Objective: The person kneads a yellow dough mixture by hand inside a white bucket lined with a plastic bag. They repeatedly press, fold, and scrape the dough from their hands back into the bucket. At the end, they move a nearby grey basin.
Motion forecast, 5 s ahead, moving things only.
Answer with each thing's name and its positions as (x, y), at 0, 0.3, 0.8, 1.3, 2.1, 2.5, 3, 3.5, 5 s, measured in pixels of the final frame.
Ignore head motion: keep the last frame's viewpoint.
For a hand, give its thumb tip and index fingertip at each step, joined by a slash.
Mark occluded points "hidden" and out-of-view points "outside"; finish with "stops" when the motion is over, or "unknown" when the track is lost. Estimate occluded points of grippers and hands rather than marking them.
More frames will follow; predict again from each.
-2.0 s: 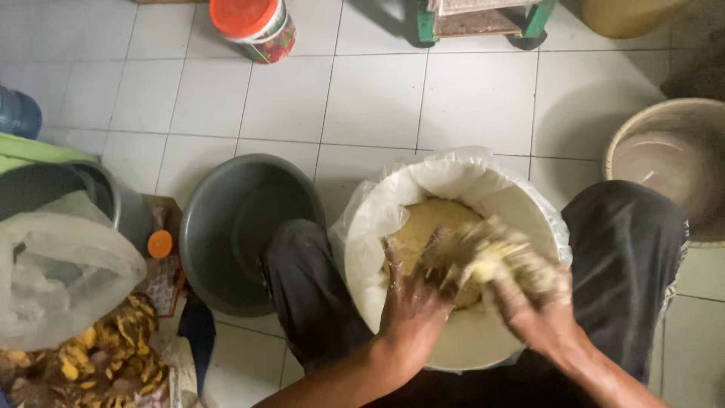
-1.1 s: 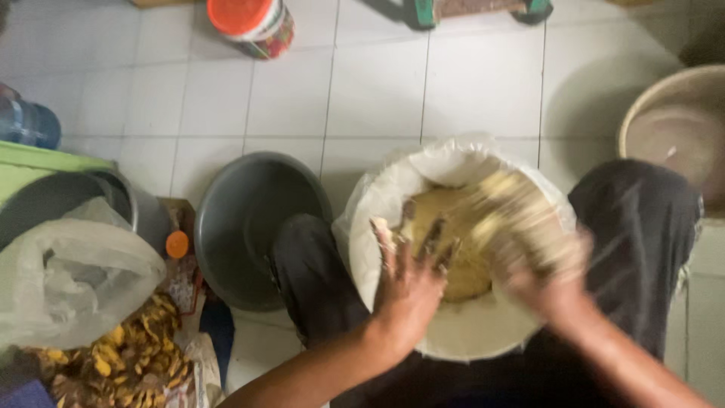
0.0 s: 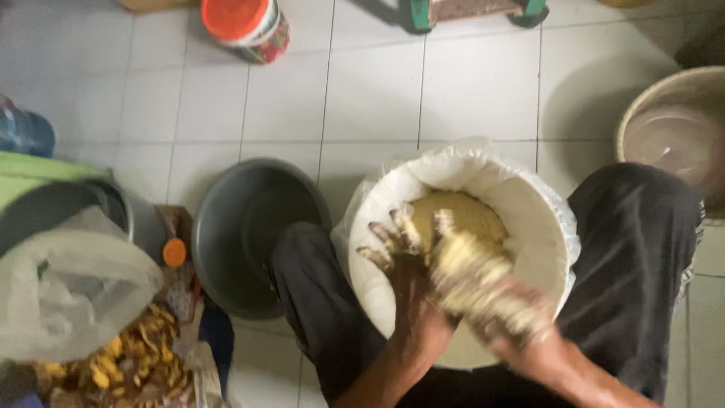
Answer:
lump of yellow dough: (469, 272) (449, 283) (474, 293) (425, 281) (462, 318) (405, 294) (378, 316) (402, 291) (455, 288)
left hand: (464, 271)/(448, 228) (464, 281)/(433, 243) (466, 299)/(442, 262) (338, 325)/(390, 237) (393, 293)/(398, 249) (403, 299)/(375, 240) (381, 322)/(378, 232) (343, 337)/(376, 215) (331, 339)/(382, 242)
right hand: (484, 323)/(487, 309) (473, 346)/(478, 320) (495, 327)/(516, 284) (481, 345)/(480, 325) (469, 357)/(464, 334) (454, 372)/(451, 361) (451, 386)/(448, 362) (447, 388)/(438, 359) (454, 336)/(454, 303)

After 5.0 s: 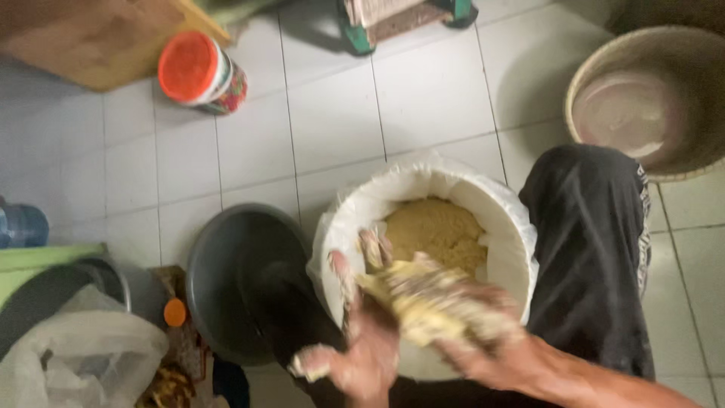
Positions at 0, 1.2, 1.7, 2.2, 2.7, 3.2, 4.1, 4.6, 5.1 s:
lump of yellow dough: (424, 297) (425, 297) (539, 208) (402, 288) (567, 222) (438, 294) (437, 276) (499, 269) (427, 268)
left hand: (305, 377)/(344, 269) (273, 380)/(299, 272) (239, 379)/(260, 274) (236, 390)/(254, 282) (224, 364)/(238, 275) (229, 342)/(247, 254) (260, 374)/(282, 257) (278, 358)/(302, 253) (410, 290)/(434, 261)
right hand: (432, 344)/(425, 312) (458, 325)/(451, 306) (575, 260)/(553, 230) (462, 337)/(454, 300) (537, 250)/(541, 222) (445, 347)/(442, 319) (442, 305)/(438, 288) (488, 284)/(496, 250) (485, 297)/(483, 272)

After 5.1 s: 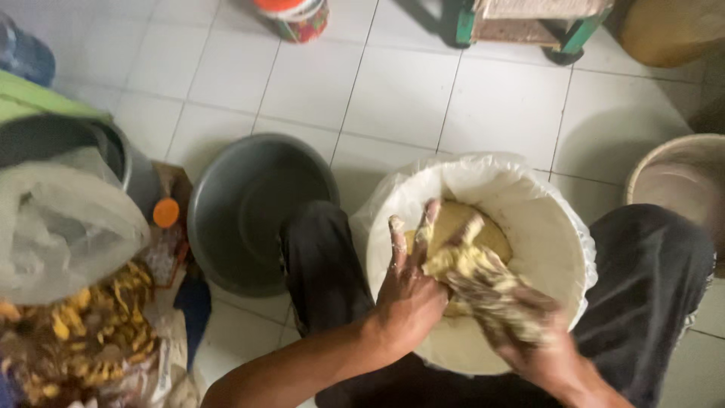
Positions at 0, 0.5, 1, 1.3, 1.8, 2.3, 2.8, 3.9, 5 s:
lump of yellow dough: (470, 270) (660, 242) (535, 314) (422, 312) (498, 296) (550, 302) (639, 264) (546, 294) (465, 281)
left hand: (443, 283)/(486, 265) (448, 361)/(462, 258) (322, 256)/(418, 212) (315, 261)/(394, 219) (328, 260)/(410, 208) (372, 258)/(439, 195) (369, 263)/(460, 208) (440, 358)/(386, 235) (441, 334)/(461, 246)
right hand: (518, 317)/(528, 293) (640, 272)/(644, 241) (478, 356)/(486, 321) (459, 368)/(462, 347) (515, 356)/(519, 323) (513, 356)/(518, 317) (640, 292)/(645, 267) (526, 312)/(517, 301) (507, 340)/(522, 308)

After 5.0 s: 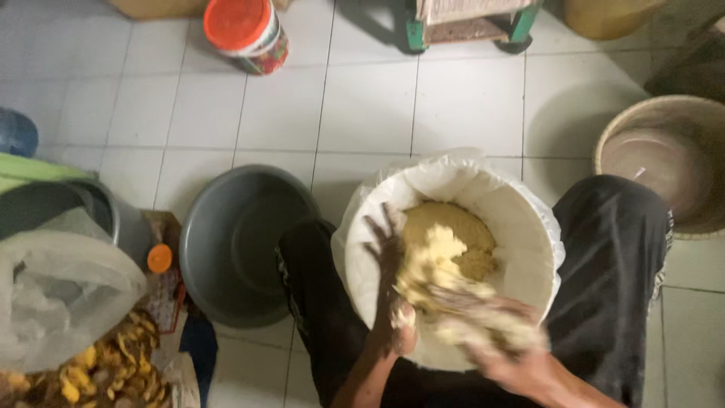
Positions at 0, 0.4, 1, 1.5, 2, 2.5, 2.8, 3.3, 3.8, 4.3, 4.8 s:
lump of yellow dough: (442, 278) (580, 261) (581, 249) (539, 273) (543, 276) (461, 297) (411, 321) (394, 330) (465, 282) (445, 305) (533, 287)
left hand: (411, 333)/(422, 246) (450, 347)/(437, 236) (414, 346)/(387, 228) (437, 353)/(373, 230) (433, 329)/(381, 230) (375, 274)/(354, 203) (391, 266)/(345, 216) (368, 312)/(351, 207) (310, 328)/(349, 220) (306, 292)/(351, 291) (285, 298)/(321, 270)
right hand: (488, 328)/(499, 296) (562, 298)/(548, 276) (588, 279)/(603, 266) (503, 306)/(503, 286) (510, 299)/(508, 290) (493, 337)/(500, 316) (465, 350)/(464, 327) (432, 388)/(421, 371) (456, 346)/(456, 326) (449, 342)/(459, 334) (525, 308)/(530, 286)

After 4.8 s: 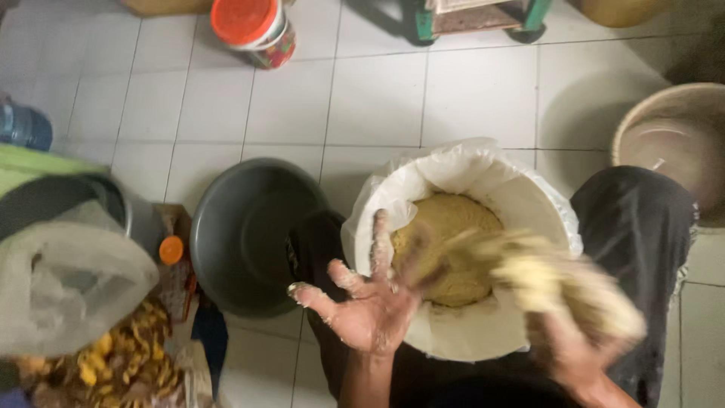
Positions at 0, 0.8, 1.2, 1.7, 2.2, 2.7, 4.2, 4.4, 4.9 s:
lump of yellow dough: (549, 281) (531, 306) (538, 319) (622, 277) (452, 235) (451, 249) hidden hidden hidden
left hand: (295, 290)/(331, 261) (302, 282)/(336, 233) (303, 278)/(347, 213) (260, 305)/(298, 226) (235, 333)/(273, 244) (227, 333)/(264, 248) (517, 343)/(482, 243) (550, 341)/(554, 277) (570, 392)/(520, 261)
right hand: (541, 302)/(546, 280) (486, 355)/(487, 321) (488, 359)/(496, 332) (589, 296)/(591, 273) (445, 256)/(451, 241) (446, 266)/(446, 255) (671, 284)/(537, 156) outside/(591, 143) (705, 260)/(570, 164)

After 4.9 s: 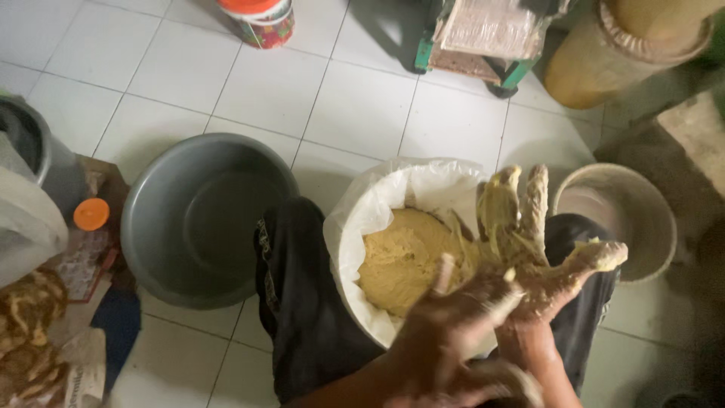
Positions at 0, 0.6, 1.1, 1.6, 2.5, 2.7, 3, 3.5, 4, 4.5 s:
left hand: (538, 394)/(512, 274) (559, 369)/(520, 248) (525, 297)/(494, 212) (533, 304)/(504, 220) (507, 355)/(508, 268) (464, 356)/(484, 269) (532, 397)/(545, 318) outside/(554, 337) (535, 360)/(544, 303) (486, 321)/(491, 261)
right hand: (647, 293)/(556, 200) (639, 299)/(553, 201) (627, 288)/(549, 185) (674, 315)/(589, 192) (687, 344)/(594, 218) (710, 341)/(613, 210) (688, 353)/(594, 223) (699, 376)/(605, 238) (692, 324)/(615, 193) (661, 286)/(618, 164)

